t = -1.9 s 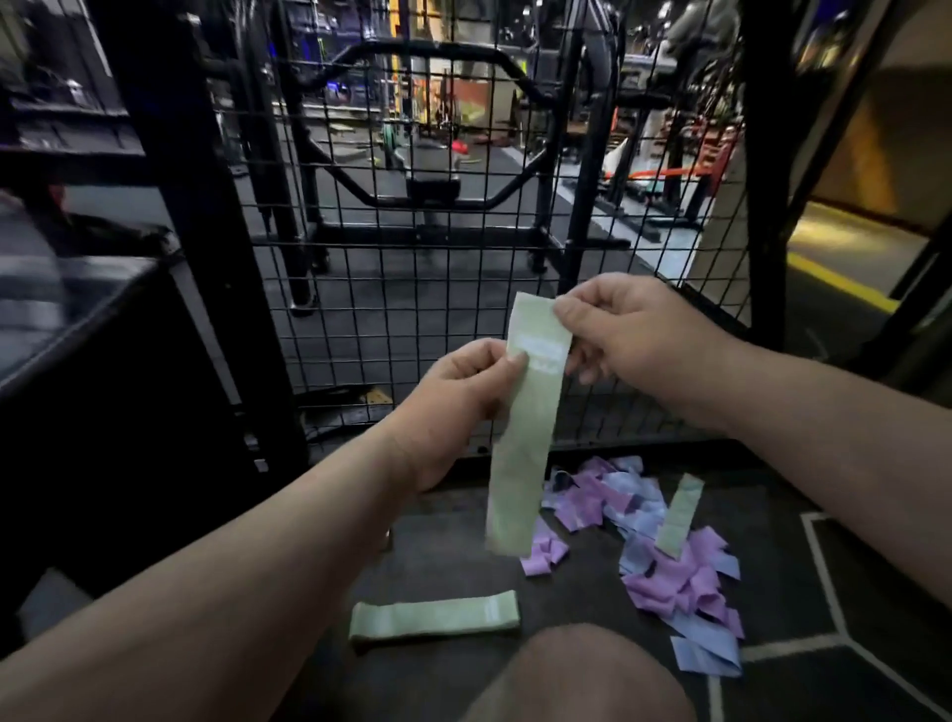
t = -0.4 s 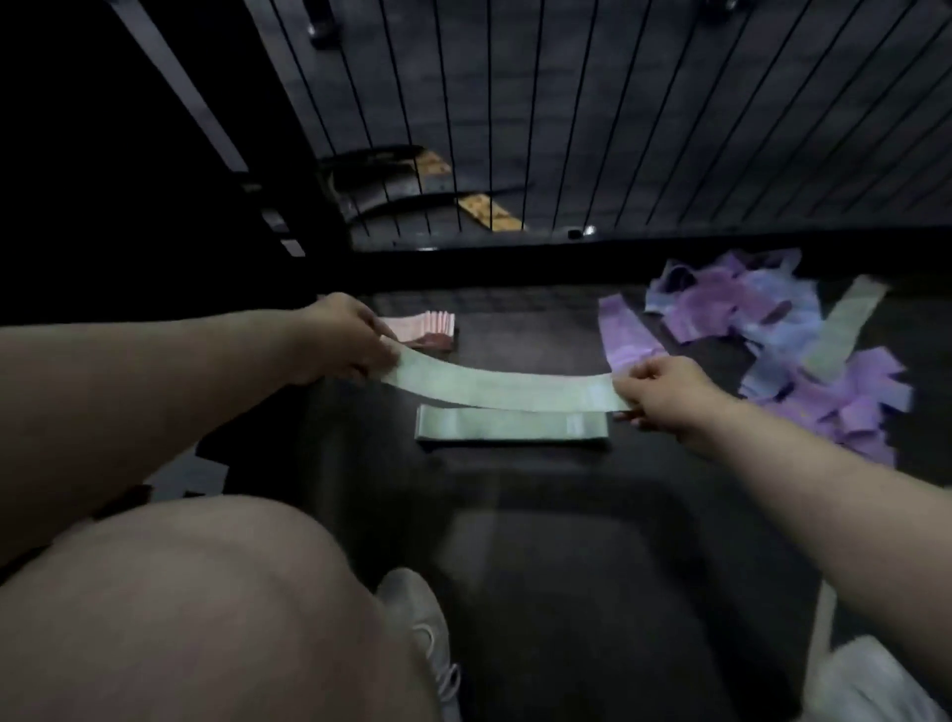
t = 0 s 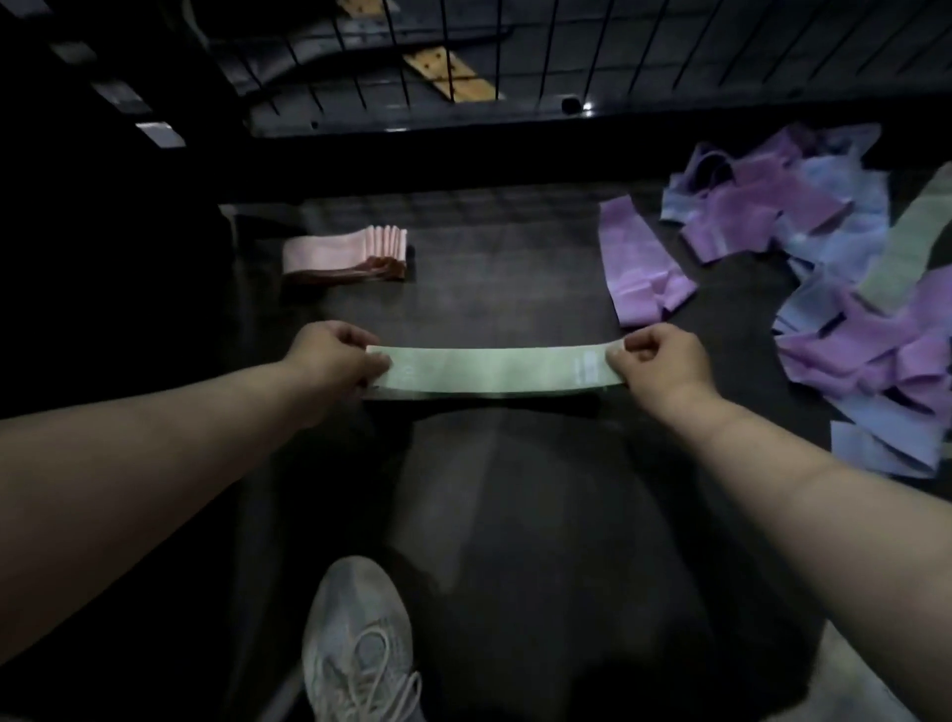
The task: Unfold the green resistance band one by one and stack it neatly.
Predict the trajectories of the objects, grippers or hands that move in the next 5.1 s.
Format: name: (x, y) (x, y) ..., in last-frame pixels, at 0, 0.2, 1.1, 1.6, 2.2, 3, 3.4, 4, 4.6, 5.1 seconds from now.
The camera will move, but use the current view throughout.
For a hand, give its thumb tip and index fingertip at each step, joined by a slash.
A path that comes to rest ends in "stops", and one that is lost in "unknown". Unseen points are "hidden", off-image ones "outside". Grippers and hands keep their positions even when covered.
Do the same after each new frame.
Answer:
green resistance band: (495, 369) (490, 373) (495, 377) (485, 377) (485, 374) (484, 373) (484, 375) (475, 377) (489, 375) (489, 375)
green resistance band: (910, 241) (910, 241) (910, 241) (910, 241) (910, 241) (910, 241) (910, 241) (910, 241) (910, 241) (929, 231)
left hand: (387, 365)/(377, 354) (383, 366)/(374, 356) (413, 397)/(398, 328) (362, 373)/(355, 382) (441, 395)/(446, 346) (448, 411)/(461, 379) (382, 361)/(349, 339) (373, 363)/(339, 356) (709, 318)/(708, 313) (834, 312)/(825, 312)
right hand: (607, 352)/(617, 349) (600, 351)/(608, 346) (560, 393)/(594, 326) (601, 367)/(606, 373) (538, 390)/(529, 347) (538, 407)/(531, 391) (597, 360)/(617, 351) (599, 366)/(612, 359) (933, 352)/(904, 301) (907, 327)/(874, 290)

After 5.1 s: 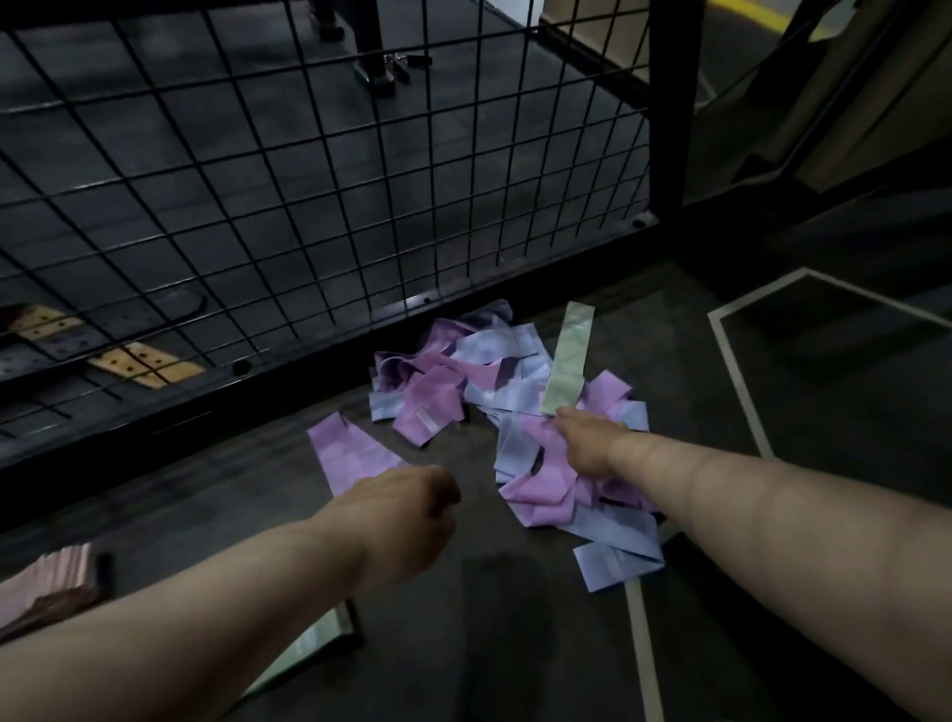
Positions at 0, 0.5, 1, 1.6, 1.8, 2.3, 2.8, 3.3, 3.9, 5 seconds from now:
green resistance band: (568, 357) (583, 305) (297, 484) hidden hidden hidden hidden hidden hidden outside
left hand: (446, 506)/(460, 495) (384, 481)/(411, 470) (202, 527)/(152, 243) unknown
right hand: (577, 444)/(551, 418) (622, 261)/(603, 222) (136, 197)/(106, 161) unknown

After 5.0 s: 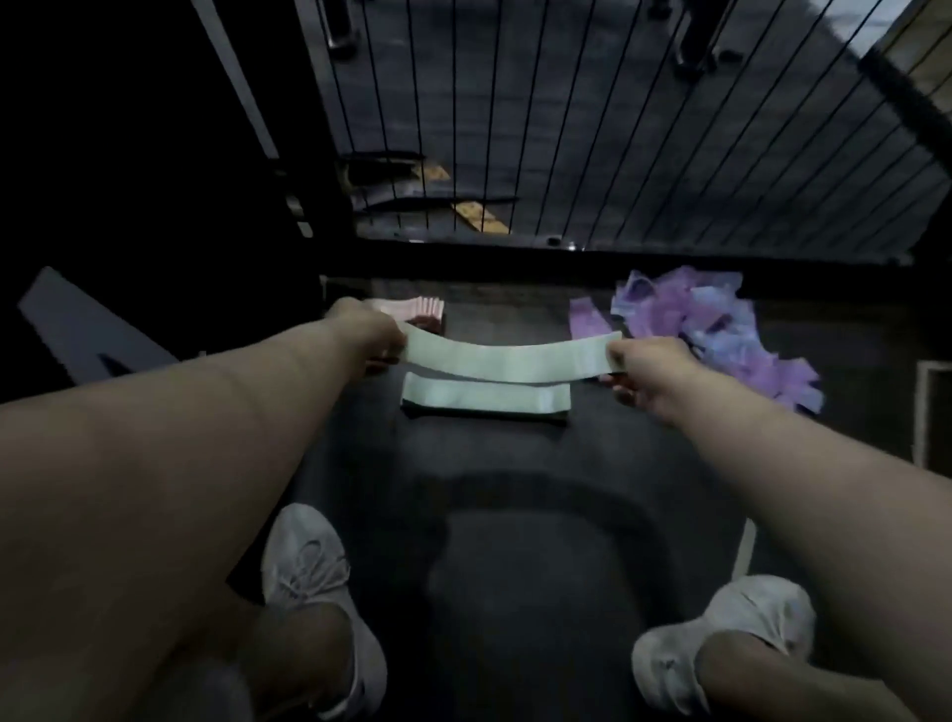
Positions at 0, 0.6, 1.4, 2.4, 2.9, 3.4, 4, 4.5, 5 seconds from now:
green resistance band: (509, 362) (493, 378) (492, 387) (492, 386) (492, 386) (504, 383) (504, 383) (505, 381) (490, 383)
left hand: (399, 351)/(398, 338) (411, 376)/(413, 366) (455, 408)/(460, 373) (408, 377)/(404, 393) (412, 381)/(403, 389) (443, 377)/(412, 351) (543, 402)/(535, 376) (435, 374)/(389, 357) (432, 382)/(414, 388)
right hand: (612, 351)/(606, 351) (558, 387)/(564, 384) (538, 417)/(532, 376) (564, 401)/(571, 408) (556, 402)/(570, 406) (602, 414)/(609, 408) (622, 411)/(636, 410) (541, 396)/(576, 401) (510, 399)/(515, 381)

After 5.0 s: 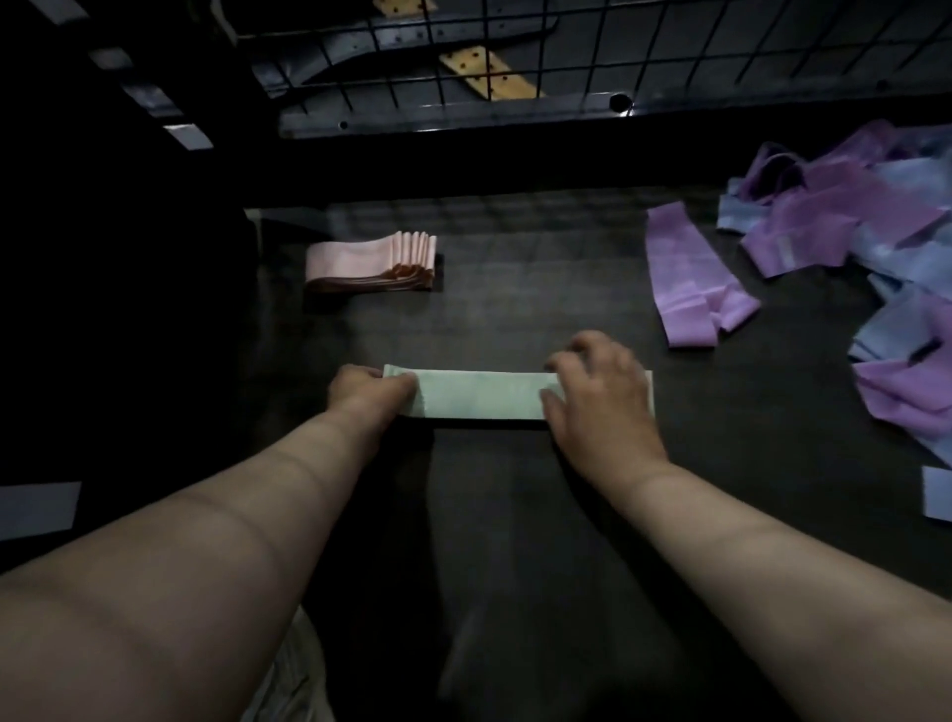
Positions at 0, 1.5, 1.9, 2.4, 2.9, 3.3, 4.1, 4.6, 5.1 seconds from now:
stack of green resistance bands: (513, 399) (595, 390) (608, 382) (626, 386) (595, 393) (593, 386) (601, 398) (610, 423) (606, 420)
left hand: (423, 376)/(400, 382) (599, 379)/(546, 356) (659, 380)/(584, 362) (596, 385)/(599, 368) (557, 382)/(582, 358) (565, 407)/(560, 347) (553, 399)/(548, 369) (544, 463)/(564, 424) (541, 434)/(553, 409)
right hand: (550, 400)/(559, 370) (630, 381)/(621, 367) (647, 402)/(633, 393) (587, 394)/(634, 389) (578, 391)/(628, 381) (593, 387)/(624, 374) (615, 407)/(648, 386) (616, 468)/(638, 379) (618, 459)/(649, 377)

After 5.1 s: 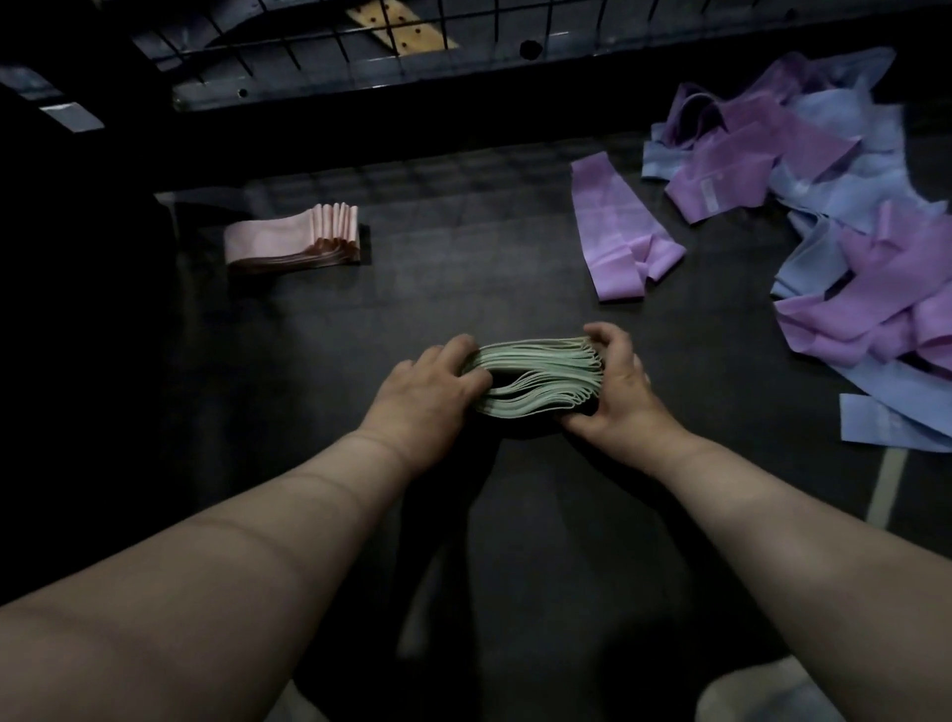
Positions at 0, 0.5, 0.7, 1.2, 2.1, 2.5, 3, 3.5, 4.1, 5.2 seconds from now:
stack of green resistance bands: (533, 378) (537, 381) (535, 381) (539, 383) (547, 380) (547, 376) (534, 371) (515, 383) (439, 363) (189, 292)
left hand: (474, 398)/(487, 373) (485, 406)/(488, 372) (483, 409)/(485, 373) (485, 412)/(484, 374) (490, 411)/(489, 381) (488, 412)/(490, 379) (492, 408)/(495, 384) (490, 427)/(495, 386) (465, 426)/(466, 371) (245, 340)/(247, 288)
right hand: (553, 416)/(578, 332) (547, 423)/(604, 356) (557, 427)/(595, 384) (550, 423)/(594, 391) (569, 418)/(612, 377) (572, 416)/(609, 364) (578, 423)/(557, 289) (572, 406)/(556, 361) (554, 379)/(519, 373) (293, 297)/(330, 276)

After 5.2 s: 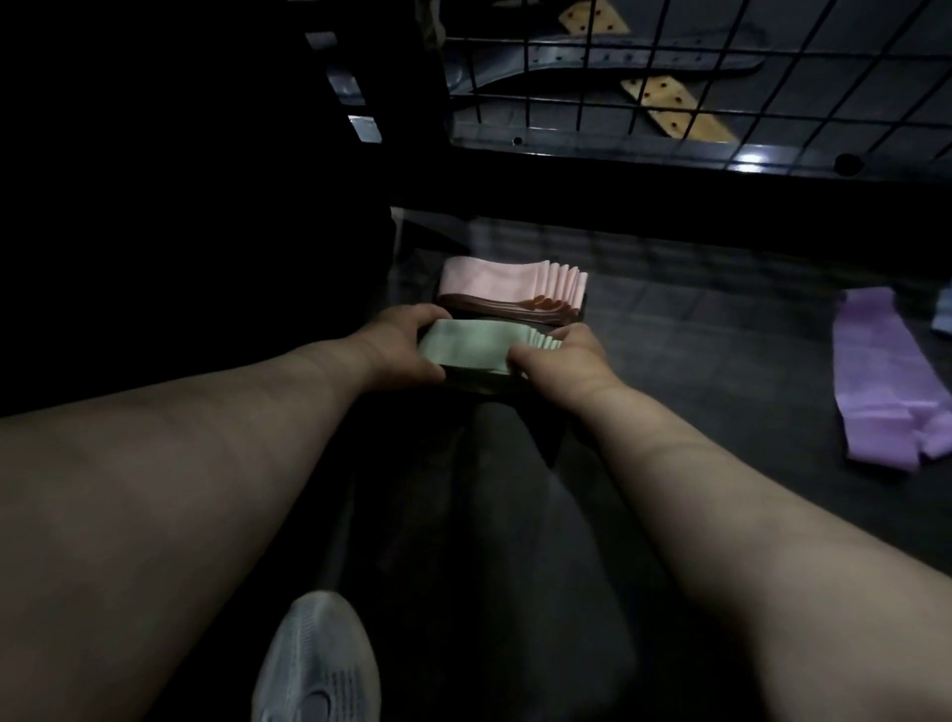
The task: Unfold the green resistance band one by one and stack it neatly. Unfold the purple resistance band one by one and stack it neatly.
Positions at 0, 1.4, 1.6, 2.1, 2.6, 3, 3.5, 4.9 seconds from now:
stack of green resistance bands: (485, 350) (521, 351) (541, 350) (528, 402) stops
purple resistance band: (888, 381) (888, 381) (888, 381) (891, 366) (901, 399) outside hidden hidden
left hand: (442, 376)/(456, 323) (466, 327)/(420, 322) (481, 339)/(424, 316) (566, 317)/(526, 278) (713, 373)/(675, 331) outside unknown
right hand: (508, 350)/(542, 336) (513, 345)/(560, 358) (526, 353)/(570, 359) (815, 417)/(836, 389) outside outside unknown

